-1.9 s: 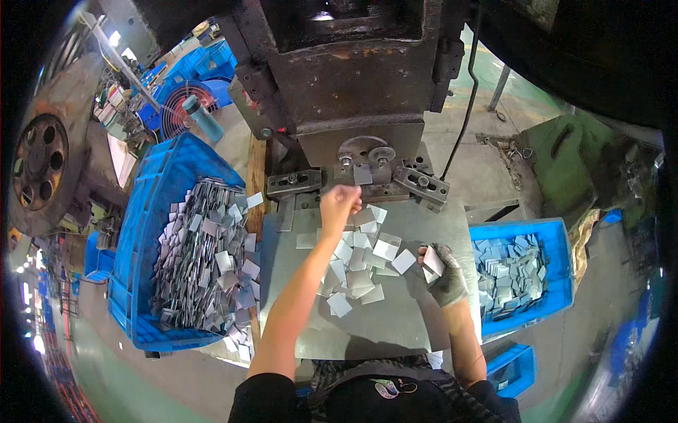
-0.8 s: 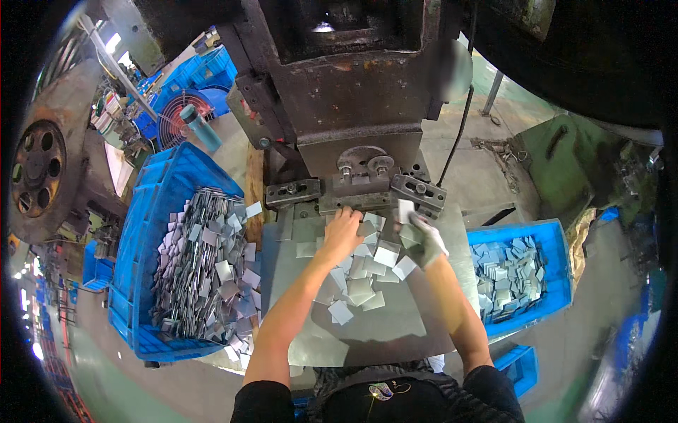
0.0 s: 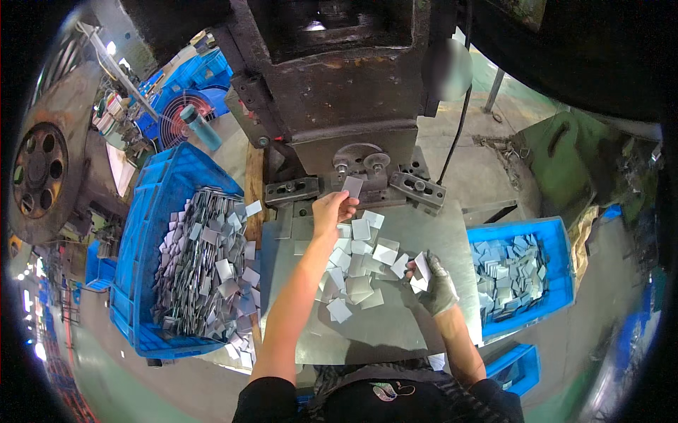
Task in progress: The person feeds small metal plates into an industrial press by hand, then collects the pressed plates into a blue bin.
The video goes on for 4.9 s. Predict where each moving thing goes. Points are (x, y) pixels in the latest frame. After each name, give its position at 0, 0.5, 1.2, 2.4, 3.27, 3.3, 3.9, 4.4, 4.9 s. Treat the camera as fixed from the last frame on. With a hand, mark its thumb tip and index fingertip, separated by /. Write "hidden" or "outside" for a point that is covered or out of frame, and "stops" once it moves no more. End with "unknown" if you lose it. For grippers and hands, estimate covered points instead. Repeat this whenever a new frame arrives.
stack of metal plates: (418, 280) (421, 279) (401, 240) (430, 273) (407, 245) (402, 238) (407, 249) (431, 272) (439, 278)
small metal plate: (352, 187) (359, 181) (354, 181) (354, 181) (354, 181) (354, 181) (406, 232) (432, 268) hidden
small metal plate: hidden hidden hidden hidden (331, 228) (324, 225) (354, 184) stops
left hand: (346, 193)/(349, 198) (355, 183)/(359, 189) (355, 242)/(350, 234) (370, 227)/(363, 220) (329, 230)/(327, 236) (321, 229)/(321, 235) (351, 186)/(356, 190) (355, 187)/(360, 191) (340, 247)/(330, 232)
right hand: (431, 255)/(420, 257) (429, 259)/(422, 259) (408, 217)/(397, 221) (440, 254)/(434, 259) (417, 222)/(405, 227) (407, 213)/(396, 219) (417, 223)/(408, 225) (441, 251)/(432, 252) (451, 257)/(445, 264)

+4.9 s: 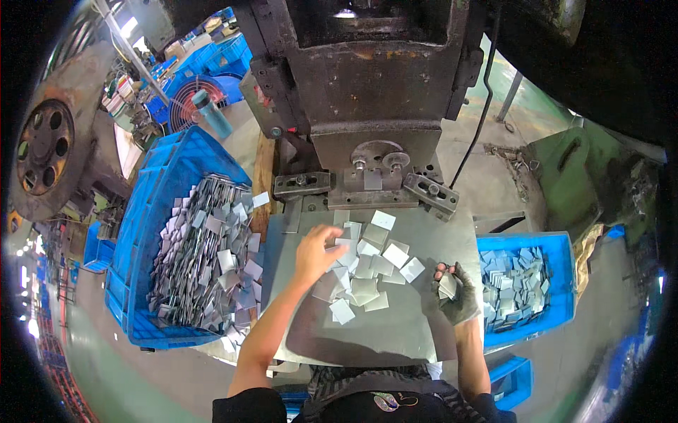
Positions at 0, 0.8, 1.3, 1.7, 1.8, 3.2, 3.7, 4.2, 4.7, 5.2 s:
stack of metal plates: (447, 287) (414, 244) (387, 225) (419, 274) (419, 275) (388, 215) (418, 256) (437, 276) (391, 221) (411, 252)
small metal plate: (373, 181) (373, 181) (381, 198) (422, 255) (422, 258) hidden hidden hidden hidden hidden
small metal plate: hidden hidden (343, 226) (374, 182) (374, 180) (374, 181) (419, 237) (438, 272) hidden hidden
small metal plate: hidden hidden hidden hidden hidden (332, 237) (373, 181) (373, 181) (373, 181) (411, 234)
left hand: (349, 247)/(340, 231) (349, 275)/(338, 254) (342, 225)/(339, 225) (368, 186)/(371, 192) (370, 182)/(375, 188) (332, 231)/(330, 241) (370, 183)/(372, 188) (363, 243)/(355, 229) (335, 248)/(331, 244) (360, 190)/(364, 195)
right hand: (460, 266)/(455, 272) (421, 220)/(410, 224) (391, 204)/(388, 204) (428, 248)/(419, 246) (429, 251)/(420, 248) (393, 194)/(386, 198) (429, 230)/(417, 230) (452, 255)/(446, 262) (396, 199)/(388, 202) (421, 228)/(411, 227)

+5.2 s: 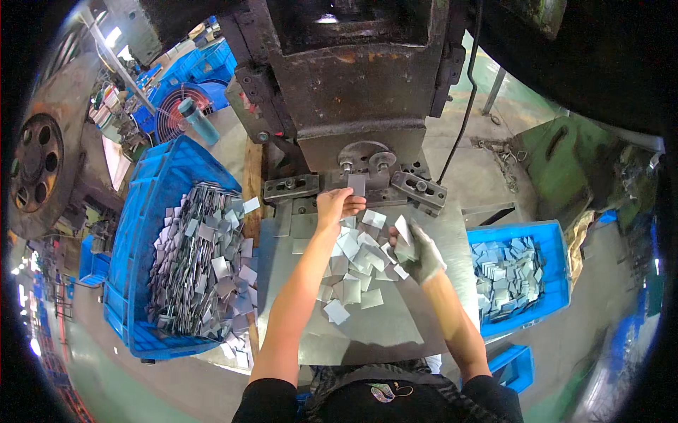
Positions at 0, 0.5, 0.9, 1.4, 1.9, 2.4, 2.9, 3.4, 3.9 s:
stack of metal plates: (405, 247) (421, 261) (426, 264) (377, 207) (405, 255) (402, 260) (390, 278) (373, 206) (424, 261)
small metal plate: (404, 229) (421, 257) hidden hidden hidden hidden hidden hidden hidden
small metal plate: (357, 185) (362, 179) (362, 180) (372, 182) (399, 226) (397, 230) (383, 249) (343, 207) (364, 180)
small metal plate: hidden hidden hidden (342, 215) (365, 181) (361, 179) (366, 182) (370, 179) (421, 232)
left hand: (351, 189)/(356, 194) (357, 182)/(358, 186) (342, 257)/(350, 246) (332, 210)/(331, 219) (359, 184)/(363, 189) (353, 182)/(357, 189) (375, 262)/(377, 264) (332, 214)/(336, 219) (356, 182)/(359, 185)
right hand: (413, 223)/(403, 223) (435, 240)/(427, 245) (437, 242)/(433, 250) (377, 188)/(374, 188) (406, 232)/(406, 234) (406, 236)/(406, 236) (390, 259)/(390, 258) (372, 186)/(369, 190) (426, 238)/(427, 239)

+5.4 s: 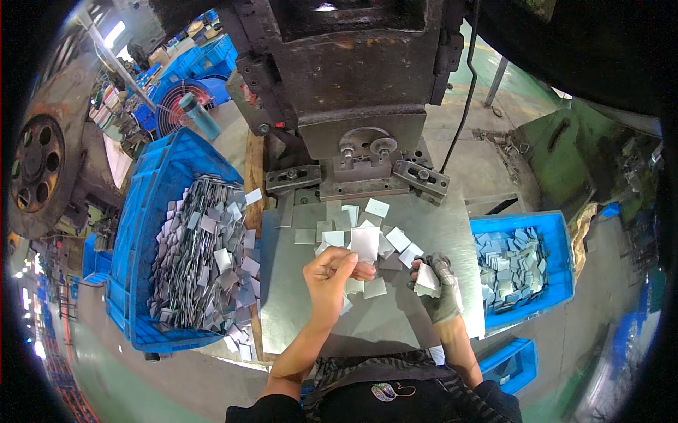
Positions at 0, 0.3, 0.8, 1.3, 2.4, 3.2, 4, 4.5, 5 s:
stack of metal plates: (427, 282) (417, 287) (387, 287) (398, 280) (403, 295) (414, 289) (478, 259) hidden hidden
small metal plate: (364, 243) (362, 246) (372, 252) (378, 258) (362, 168) (371, 202) hidden hidden hidden
left hand: (353, 256)/(356, 259) (351, 258)/(354, 264) (359, 264)/(362, 271) (367, 263)/(361, 263) (360, 170)/(365, 175) (365, 211)/(372, 220) (343, 270)/(338, 263) (315, 243)/(307, 227) (215, 313)/(185, 306)
right hand: (439, 260)/(431, 259) (429, 264)/(423, 265) (389, 263)/(383, 262) (387, 266)/(387, 269) (395, 281)/(392, 276) (413, 269)/(408, 271) (497, 244)/(482, 242) (516, 235)/(517, 224) (239, 275)/(217, 254)

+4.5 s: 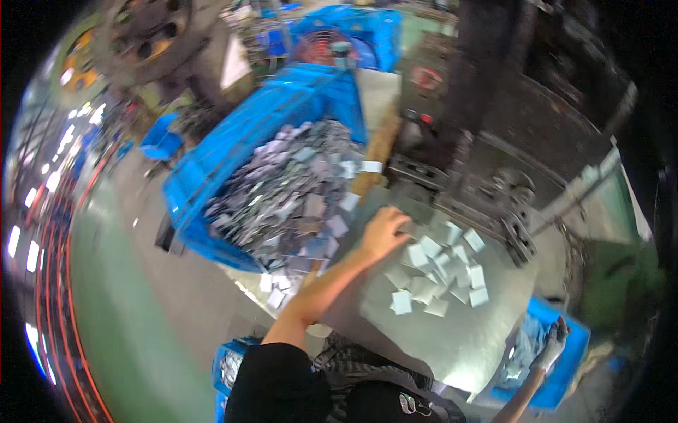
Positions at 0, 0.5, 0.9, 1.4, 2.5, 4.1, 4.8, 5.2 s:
left hand: (409, 238)/(410, 220) (275, 246)/(252, 224) (267, 232)/(241, 214) (259, 230)/(234, 210) (267, 223)/(242, 202) (272, 218)/(250, 197) (260, 228)/(245, 206) (256, 229)/(241, 205)
right hand: (555, 328)/(560, 320) (333, 228)/(325, 196) (270, 216)/(277, 207) (269, 209)/(265, 202) (262, 199)/(258, 196) (270, 194)/(268, 190) (262, 195)/(259, 189) (251, 196)/(259, 194)

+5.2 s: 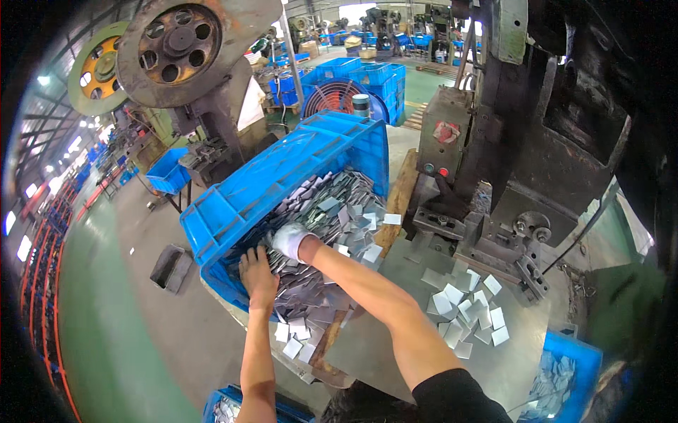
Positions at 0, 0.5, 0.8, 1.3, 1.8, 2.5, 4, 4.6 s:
handful of metal plates: hidden hidden hidden hidden (276, 256) (344, 250) hidden hidden
left hand: (276, 276)/(262, 250) (280, 271)/(266, 248) (278, 273)/(265, 251) (284, 267)/(267, 240) (283, 265)/(270, 248) (337, 268)/(337, 253) (312, 349)/(308, 324) (284, 282)/(266, 257)
right hand: (272, 242)/(279, 240) (275, 242)/(278, 238) (272, 241)/(273, 236) (282, 246)/(277, 237) (282, 250)/(287, 246) (361, 252)/(350, 239) (321, 276)/(305, 251) (284, 255)/(274, 245)

